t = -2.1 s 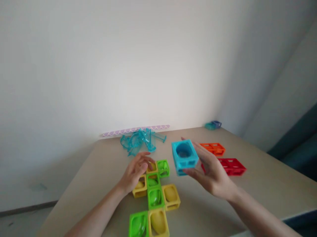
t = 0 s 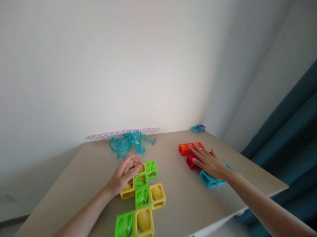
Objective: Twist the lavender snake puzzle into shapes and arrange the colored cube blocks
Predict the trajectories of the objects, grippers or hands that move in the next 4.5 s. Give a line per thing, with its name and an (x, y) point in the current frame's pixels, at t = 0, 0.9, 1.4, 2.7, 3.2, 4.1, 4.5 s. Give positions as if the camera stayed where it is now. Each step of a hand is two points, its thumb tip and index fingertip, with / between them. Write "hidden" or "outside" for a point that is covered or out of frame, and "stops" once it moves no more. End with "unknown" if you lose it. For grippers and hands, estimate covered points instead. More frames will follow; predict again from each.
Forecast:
green cube block: (152, 169) (151, 168) (151, 168) (154, 163) (155, 163) (165, 160) (169, 159)
green cube block: (141, 181) (141, 181) (141, 181) (142, 179) (141, 178) (143, 172) (137, 171)
green cube block: (143, 197) (143, 197) (143, 197) (139, 202) (136, 201) (131, 191) (131, 186)
green cube block: (125, 224) (125, 224) (125, 224) (129, 228) (126, 227) (113, 215) (111, 206)
yellow cube block: (142, 169) (142, 169) (140, 169) (144, 162) (145, 161) (154, 158) hidden
yellow cube block: (127, 189) (127, 189) (128, 187) (136, 171) (136, 169) (144, 162) (145, 165)
yellow cube block: (158, 196) (158, 196) (158, 196) (152, 193) (149, 191) (145, 187) (144, 187)
yellow cube block: (144, 222) (144, 222) (144, 222) (147, 221) (145, 220) (131, 215) (128, 210)
left hand: (138, 167)/(141, 157) (139, 165)/(142, 162) (137, 161)/(140, 164) (135, 165)/(139, 158) (135, 163)/(136, 160) (140, 186)/(142, 179) (140, 179)/(134, 176)
right hand: (193, 159)/(190, 148) (147, 166)/(146, 164) (146, 163)/(146, 168) (153, 155)/(151, 159) (151, 161)/(149, 156) (151, 168)/(146, 161) (147, 175)/(149, 165)

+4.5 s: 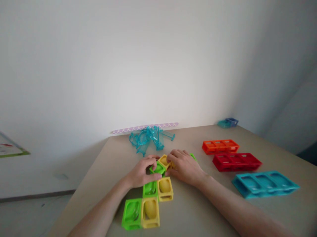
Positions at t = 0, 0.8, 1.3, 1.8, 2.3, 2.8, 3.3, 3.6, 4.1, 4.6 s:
green cube block: (192, 157) (197, 158) (181, 164) (185, 157) (178, 164) (177, 172) (172, 158) (169, 159) (168, 160) (174, 155)
green cube block: (158, 169) (153, 170) (146, 175) stops
yellow cube block: hidden hidden (174, 164) (175, 157) (168, 170) (167, 163) (162, 149) (158, 152) (157, 150) (141, 140)
yellow cube block: (165, 162) (167, 158) (162, 159) (158, 155) (158, 160) (154, 164) (147, 157) (150, 162) (150, 163) (140, 155)
left hand: (161, 177)/(154, 172) (157, 174)/(157, 169) (162, 169)/(157, 155) (156, 158)/(153, 153) (155, 156)/(161, 157) (163, 172)/(162, 153) (147, 153)/(149, 147) (155, 161)/(155, 150) (153, 157)/(154, 150) (138, 146)/(143, 143)
right hand: (167, 172)/(169, 163) (168, 162)/(176, 162) (173, 171)/(166, 151) (177, 157)/(172, 149) (170, 173)/(166, 153) (172, 155)/(167, 153) (171, 157)/(166, 156) (168, 160)/(166, 153) (166, 164)/(164, 155) (177, 149)/(172, 156)

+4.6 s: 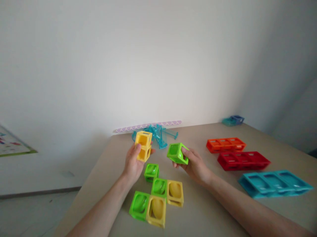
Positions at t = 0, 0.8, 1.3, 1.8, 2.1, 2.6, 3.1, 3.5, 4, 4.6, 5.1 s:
green cube block: (178, 153) (173, 162) stops
green cube block: (140, 205) (140, 205) (140, 205) (140, 205) (140, 205) (140, 205) (140, 205) (140, 205) (147, 212) (164, 192) (175, 180)
yellow cube block: (144, 139) (140, 136) (162, 163) (166, 171) (157, 161) (161, 159) (149, 147) (165, 157) (162, 155) (156, 150) (150, 151)
yellow cube block: (143, 153) (145, 148) (155, 181) (156, 188) (153, 180) (162, 177) (155, 163) (164, 175) (162, 172) (151, 166) (155, 168)
yellow cube block: (175, 193) (175, 193) (175, 188) (175, 187) (178, 171) (178, 161) (165, 143) (180, 162) (177, 157) (170, 153) (166, 147)
yellow cube block: (157, 211) (157, 211) (157, 211) (157, 211) (157, 211) (157, 211) (159, 209) (160, 202) (165, 206) (169, 169) (170, 162)
left hand: (141, 144)/(146, 141) (141, 143)/(137, 141) (153, 166)/(155, 161) (159, 175)/(158, 172) (151, 164)/(153, 158) (163, 167)/(161, 159) (151, 152)/(151, 150) (161, 161)/(164, 164) (159, 159)/(161, 161) (154, 153)/(150, 143) (163, 162)/(150, 147)
right hand: (181, 148)/(175, 155) (179, 168)/(169, 153) (175, 201)/(173, 189) (172, 188)/(173, 185) (177, 162)/(179, 174) (182, 156)/(173, 172) outside/(160, 206) (164, 222)/(161, 219) (166, 208)/(171, 213) (181, 172)/(173, 171) (174, 170)/(175, 147)

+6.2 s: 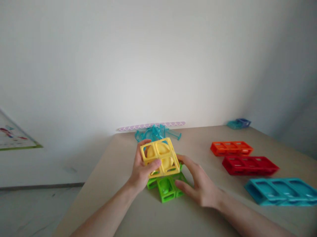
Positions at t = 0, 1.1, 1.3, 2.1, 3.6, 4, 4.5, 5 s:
green cube block: (176, 163) (176, 163) (176, 163) (170, 156) (167, 163) (164, 160) (150, 169) (148, 168)
green cube block: (152, 183) (152, 183) (152, 183) (155, 166) (157, 164) (157, 169) (159, 175) (158, 170)
green cube block: (166, 190) (166, 190) (166, 190) (166, 190) (166, 190) (154, 190) (170, 186) (182, 194)
green cube block: (179, 184) (179, 186) (179, 186) (179, 186) (179, 186) (164, 211) (186, 198) (199, 203)
yellow cube block: (150, 152) (219, 127) stops
yellow cube block: (154, 169) (218, 134) stops
yellow cube block: (164, 147) hidden hidden (228, 129) stops
yellow cube block: (169, 164) hidden hidden (227, 136) stops
left hand: (161, 160)/(149, 143) (161, 163)/(166, 163) (160, 160)/(165, 162) (159, 168)/(156, 161) (152, 162)/(163, 156) (155, 178)/(163, 163) (160, 181)/(164, 162) (161, 171)/(156, 166)
right hand: (176, 181)/(172, 159) (220, 126)/(227, 128) (203, 127)/(206, 124) (173, 160)/(172, 146) (174, 171)/(168, 164) (171, 214)/(157, 190) (183, 189)/(178, 187) (186, 187)/(189, 192)

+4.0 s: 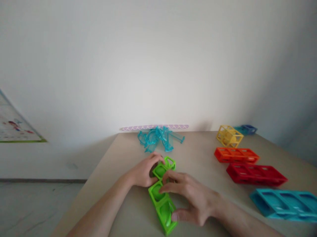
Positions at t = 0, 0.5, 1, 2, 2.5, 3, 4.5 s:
green cube block: (169, 164) (153, 171) (152, 171) (167, 164) (166, 166) (169, 164) (202, 131)
green cube block: (160, 172) (162, 179) (161, 173) (162, 174) (159, 175) (165, 173) (203, 137)
green cube block: (158, 194) (174, 190) (186, 199) (174, 186) (168, 188) (174, 183) (207, 142)
green cube block: (167, 216) (189, 204) (203, 210) (187, 194) (184, 180) (179, 169) hidden
left hand: (158, 181)/(166, 165) (163, 184)/(167, 165) (164, 174)/(158, 168) (170, 181)/(172, 163) (165, 184)/(169, 157) (172, 179)/(170, 155) (169, 177)/(174, 166)
right hand: (174, 219)/(161, 194) (186, 194)/(181, 192) (189, 192)/(192, 198) (182, 201)/(175, 181) (186, 176)/(179, 167) (178, 164)/(177, 165) (206, 131)/(207, 132)

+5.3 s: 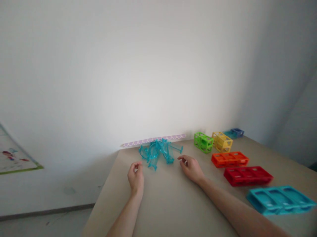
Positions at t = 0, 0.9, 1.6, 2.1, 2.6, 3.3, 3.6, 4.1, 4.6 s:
lavender snake puzzle: (154, 140) (154, 140) (154, 140) (163, 136) (159, 127) (174, 189) (178, 196) (179, 191) (183, 197)
left hand: (140, 163)/(141, 163) (148, 162)/(148, 163) (140, 159)/(141, 159) (139, 158)/(139, 158) (133, 158)/(132, 158) (146, 165)/(148, 156) (154, 170)/(160, 166) (156, 172)/(157, 168) (159, 176)/(161, 172)
right hand: (181, 161)/(177, 159) (179, 157)/(176, 157) (179, 136)/(178, 134) (182, 129)/(187, 131) (184, 118)/(188, 121) (156, 160)/(154, 164) (160, 168)/(157, 176) (159, 167)/(162, 175) (161, 172)/(160, 186)

